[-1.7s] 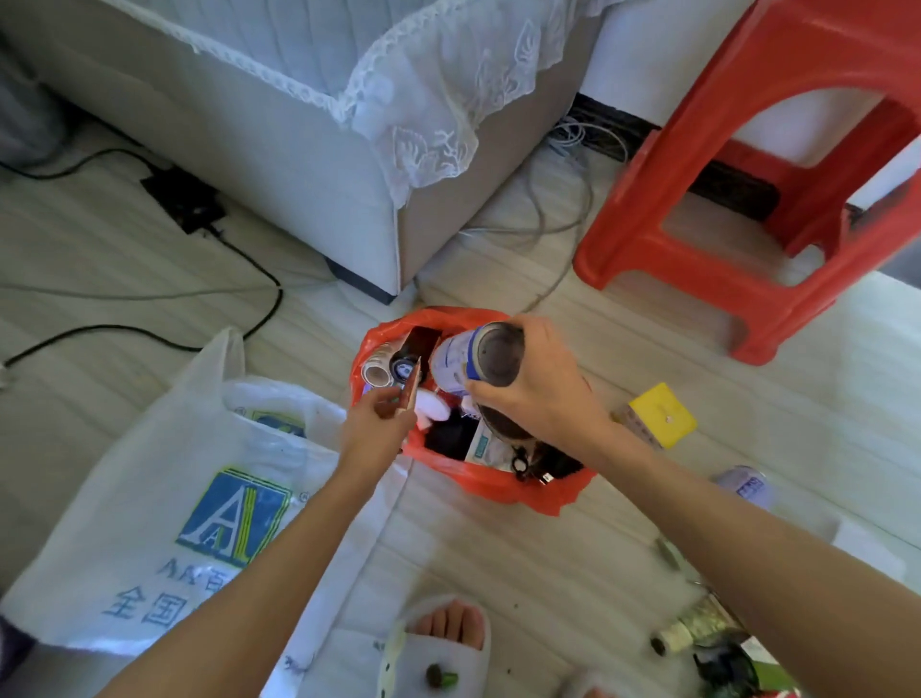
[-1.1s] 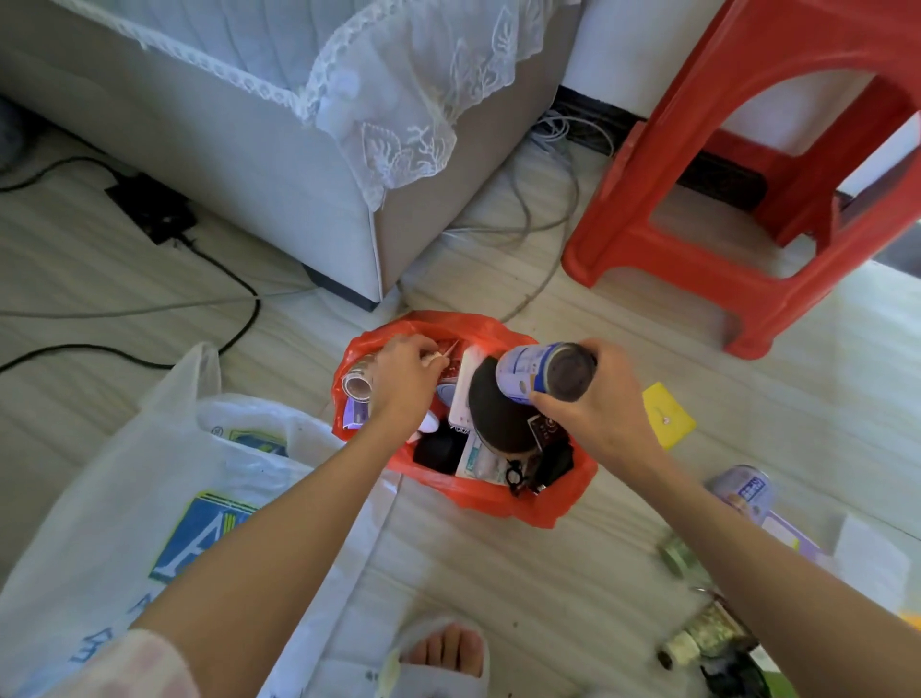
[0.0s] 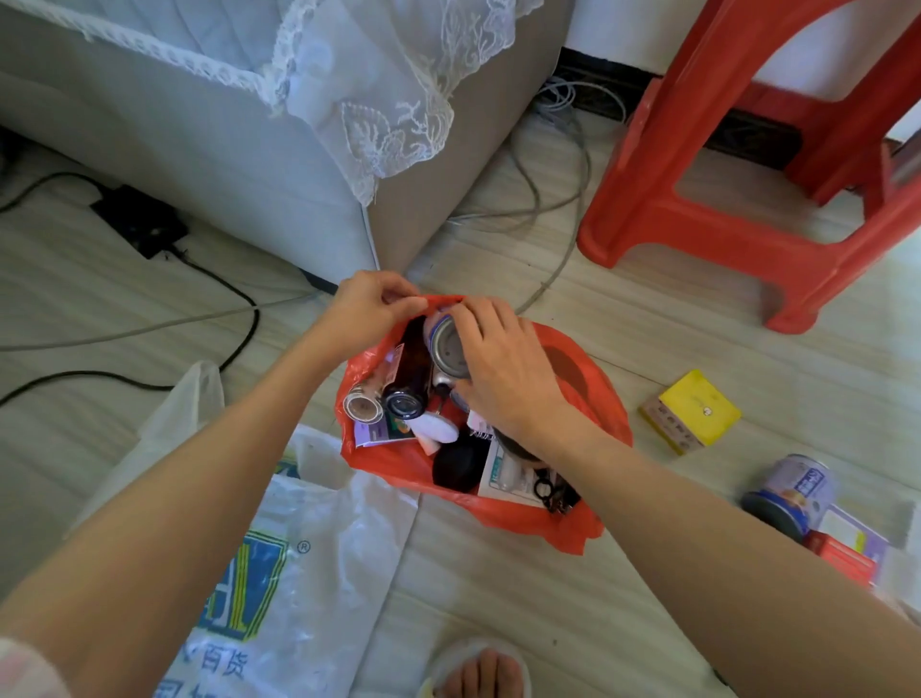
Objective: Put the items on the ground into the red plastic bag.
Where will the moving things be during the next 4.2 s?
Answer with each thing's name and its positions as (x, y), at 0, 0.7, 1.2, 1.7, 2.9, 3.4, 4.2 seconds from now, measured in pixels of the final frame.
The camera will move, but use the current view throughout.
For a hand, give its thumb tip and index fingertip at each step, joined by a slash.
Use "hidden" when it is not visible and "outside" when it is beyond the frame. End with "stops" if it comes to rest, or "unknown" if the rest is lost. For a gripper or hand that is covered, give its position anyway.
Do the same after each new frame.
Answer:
red plastic bag: (486, 432) (473, 424) (471, 425) (482, 427) (586, 388) (598, 417) (569, 403)
purple drink can: (452, 343) (519, 333) stops
left hand: (425, 302)/(421, 302) (348, 353)/(340, 350) (292, 421)/(292, 401) (313, 399)/(313, 438) (469, 329)/(492, 328) (581, 435)/(591, 412) (796, 609)/(808, 563)
right hand: (471, 383)/(460, 326) (482, 400)/(482, 351) (619, 482)/(626, 467) (662, 422)/(678, 429) (861, 340)/(892, 366) outside/(912, 422) (917, 658)/outside

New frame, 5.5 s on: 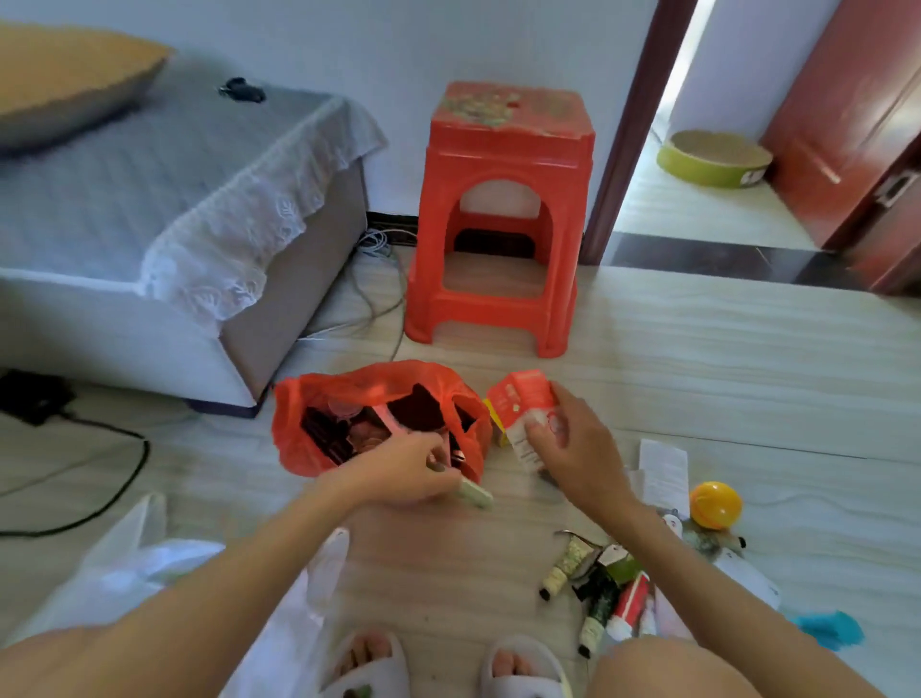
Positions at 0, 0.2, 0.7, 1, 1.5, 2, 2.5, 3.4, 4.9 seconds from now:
purple drink can: (562, 457) (562, 457) (562, 457) (562, 457) (562, 457) (562, 457) (570, 452) (527, 454) (370, 372)
red and white carton: (527, 414) (425, 368) (407, 436) (363, 390) (355, 431) stops
small pale green bottle: (466, 488) (360, 403) (347, 421) hidden hidden hidden hidden hidden hidden
purple carton: (605, 471) (605, 471) (605, 471) (605, 471) (605, 471) (600, 470) (596, 470) (582, 431) (410, 378)
left hand: (467, 476)/(449, 467) (361, 395)/(360, 375) (336, 467)/(335, 432) (316, 440)/(313, 406) (330, 464)/(329, 412) (476, 486)/(498, 442) (567, 468)/(572, 430) (534, 449)/(522, 426) (368, 392)/(355, 363)
right hand: (523, 418)/(542, 376) (416, 381)/(435, 321) (401, 433)/(412, 409) (363, 410)/(381, 389) (400, 419)/(402, 405) (583, 490)/(592, 455) (597, 481)/(604, 447) (570, 447)/(594, 418) (405, 438)/(424, 422)

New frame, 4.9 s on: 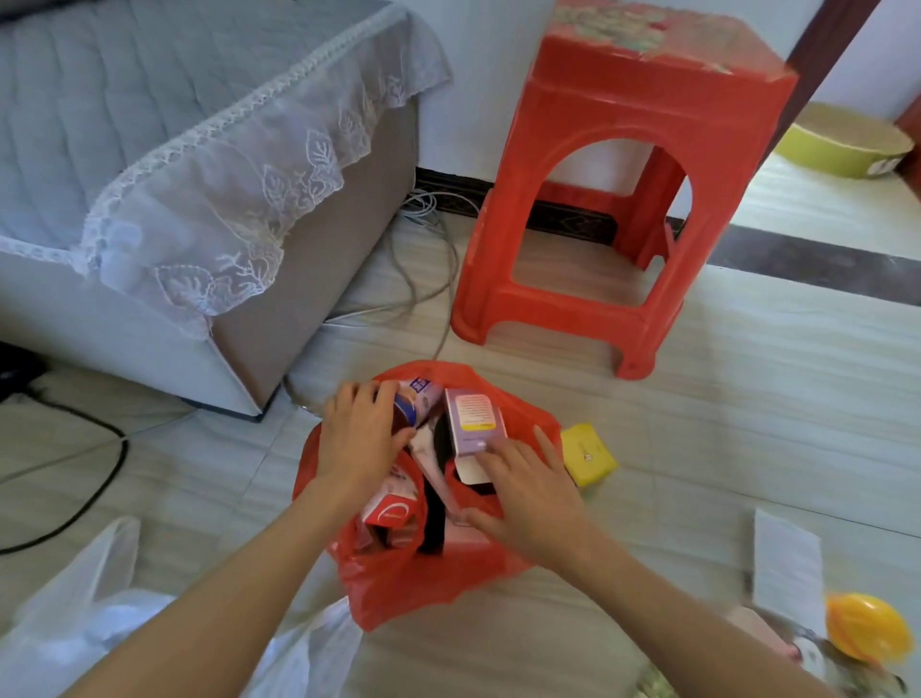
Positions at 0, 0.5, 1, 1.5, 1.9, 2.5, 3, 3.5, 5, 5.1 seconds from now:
red plastic bag: (429, 496) (432, 479) (481, 473) (416, 460) (416, 460) (416, 460) (416, 460) (416, 460) (437, 483) (436, 476)
purple carton: (475, 425) (470, 469) stops
yellow box: (586, 453) (586, 453) (586, 453) (586, 453) (586, 453) (607, 482) (637, 539) (628, 539) (501, 444) (512, 445)
metal nippers: (661, 640) (661, 640) (661, 640) (661, 640) (661, 640) (664, 611) (677, 625) (707, 621) (550, 455) (550, 455)
left hand: (410, 430)/(394, 385) (408, 558)/(411, 524) (395, 449)/(397, 448) (627, 630)/(651, 617) (632, 522)/(637, 470) (620, 523)/(614, 490) (636, 576)/(636, 508) (686, 632)/(588, 460) (508, 487)/(498, 416) (510, 505)/(509, 433)
right hand: (461, 514)/(485, 482) (533, 494)/(514, 483) (625, 408)/(620, 449) (694, 635)/(692, 619) outside/(669, 641) (644, 632)/(666, 618) (701, 609)/(685, 615) (737, 577)/(717, 590) (590, 436)/(570, 405) (598, 432)/(572, 408)

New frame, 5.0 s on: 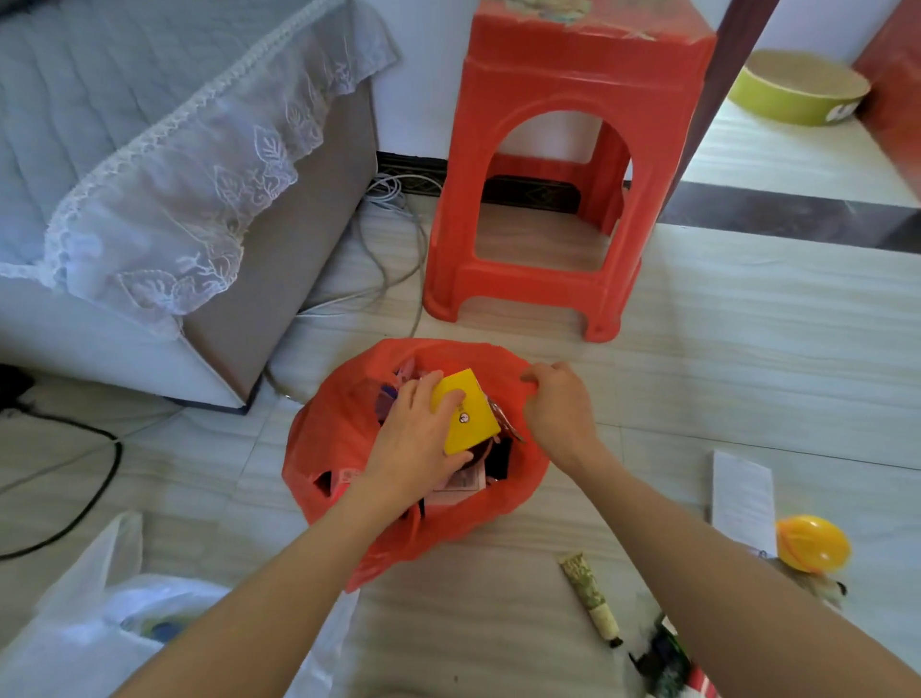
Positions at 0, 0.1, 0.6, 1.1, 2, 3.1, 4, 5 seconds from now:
red plastic bag: (414, 453) (414, 447) (415, 438) (419, 435) (421, 440) stops
yellow box: (465, 410) (476, 411) (484, 396) (496, 396) (484, 387) stops
olive floral hand cream tube: (590, 599) (590, 599) (590, 599) (590, 599) (604, 615) (446, 487) hidden hidden
green bottle with black pump: (662, 648) (662, 648) (662, 648) (662, 648) (689, 630) (534, 478) (427, 370) (440, 353)
left hand: (472, 448)/(459, 385) (476, 464)/(471, 400) (451, 464)/(459, 403) (484, 420)/(493, 375) (571, 595)/(611, 568) (425, 499)/(415, 492) (354, 450)/(356, 428) (320, 474)/(322, 508)
right hand: (544, 395)/(526, 369) (551, 391)/(528, 372) (545, 370)/(529, 369) (556, 365)/(547, 359) outside/(683, 655) (511, 487)/(528, 482) (451, 446)/(429, 392) (514, 403)/(518, 424)

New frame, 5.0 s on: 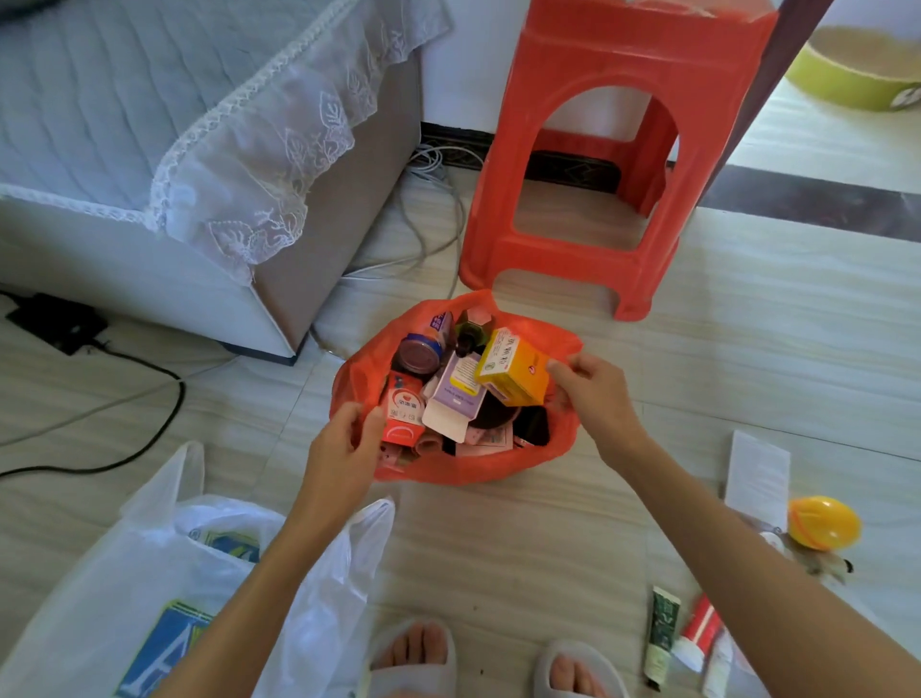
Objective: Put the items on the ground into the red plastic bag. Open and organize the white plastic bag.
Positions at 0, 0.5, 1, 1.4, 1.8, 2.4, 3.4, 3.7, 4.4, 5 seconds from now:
red plastic bag: (458, 391) (476, 352) (467, 349) (453, 379) stops
white plastic bag with blue logo: (194, 597) (194, 597) (194, 597) (194, 597) (189, 641) (243, 574) (736, 663) (748, 568) (661, 557) (759, 591)
left hand: (377, 408)/(377, 438) (384, 235)/(400, 256) (378, 249)/(383, 263) (348, 363)/(357, 339) (336, 577)/(329, 538) (374, 530)/(369, 525) outside outside outside outside
right hand: (550, 361)/(554, 380) (567, 239)/(560, 247) (551, 247)/(544, 242) (504, 330)/(501, 287) (457, 530)/(447, 489) (526, 549)/(529, 521) unknown

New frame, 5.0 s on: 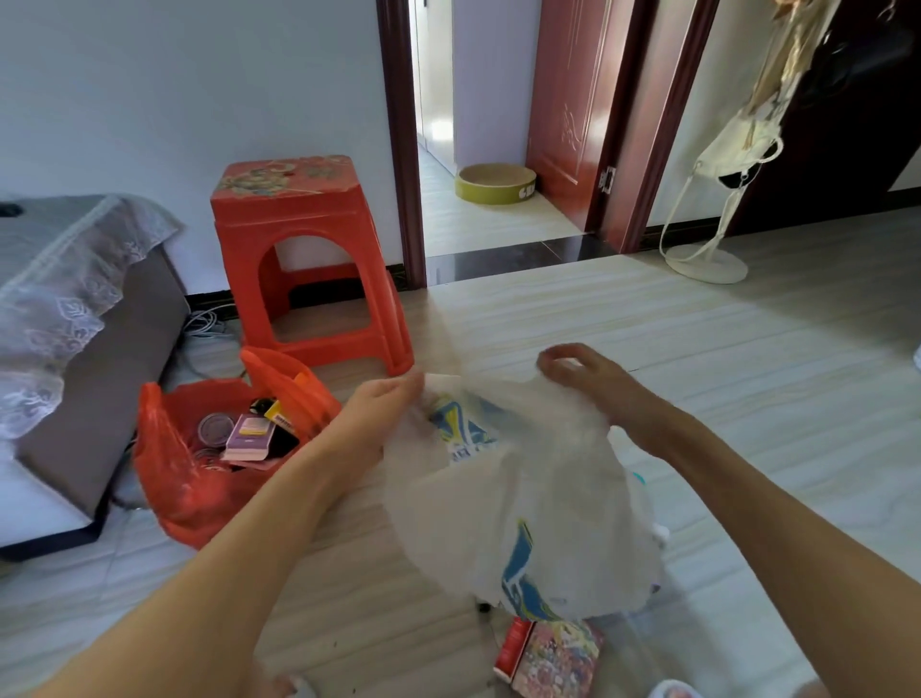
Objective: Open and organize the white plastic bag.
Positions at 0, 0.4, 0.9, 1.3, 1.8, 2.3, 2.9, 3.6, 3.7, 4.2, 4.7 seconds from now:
white plastic bag with blue logo: (518, 496) (411, 513) (463, 521) (462, 509) (415, 487) (433, 492) (452, 503) (486, 513) (480, 491) (486, 522) (449, 548)
left hand: (427, 367)/(447, 395) (440, 426)/(451, 429) (525, 454)/(518, 379) (475, 377)/(487, 358) (403, 363)/(397, 397) (377, 355)/(384, 393) (317, 379)/(309, 415) (406, 358)/(405, 395) (377, 351)/(370, 390) (363, 391)/(363, 370) (410, 389)/(416, 388)
right hand: (534, 362)/(532, 366) (567, 399)/(563, 394) (527, 406)/(522, 401) (523, 378)/(522, 392) (482, 356)/(517, 327) (496, 357)/(515, 392) (554, 362)/(539, 380) (524, 405)/(527, 378) (545, 395)/(547, 389) (557, 366)/(552, 378) (497, 356)/(508, 344)

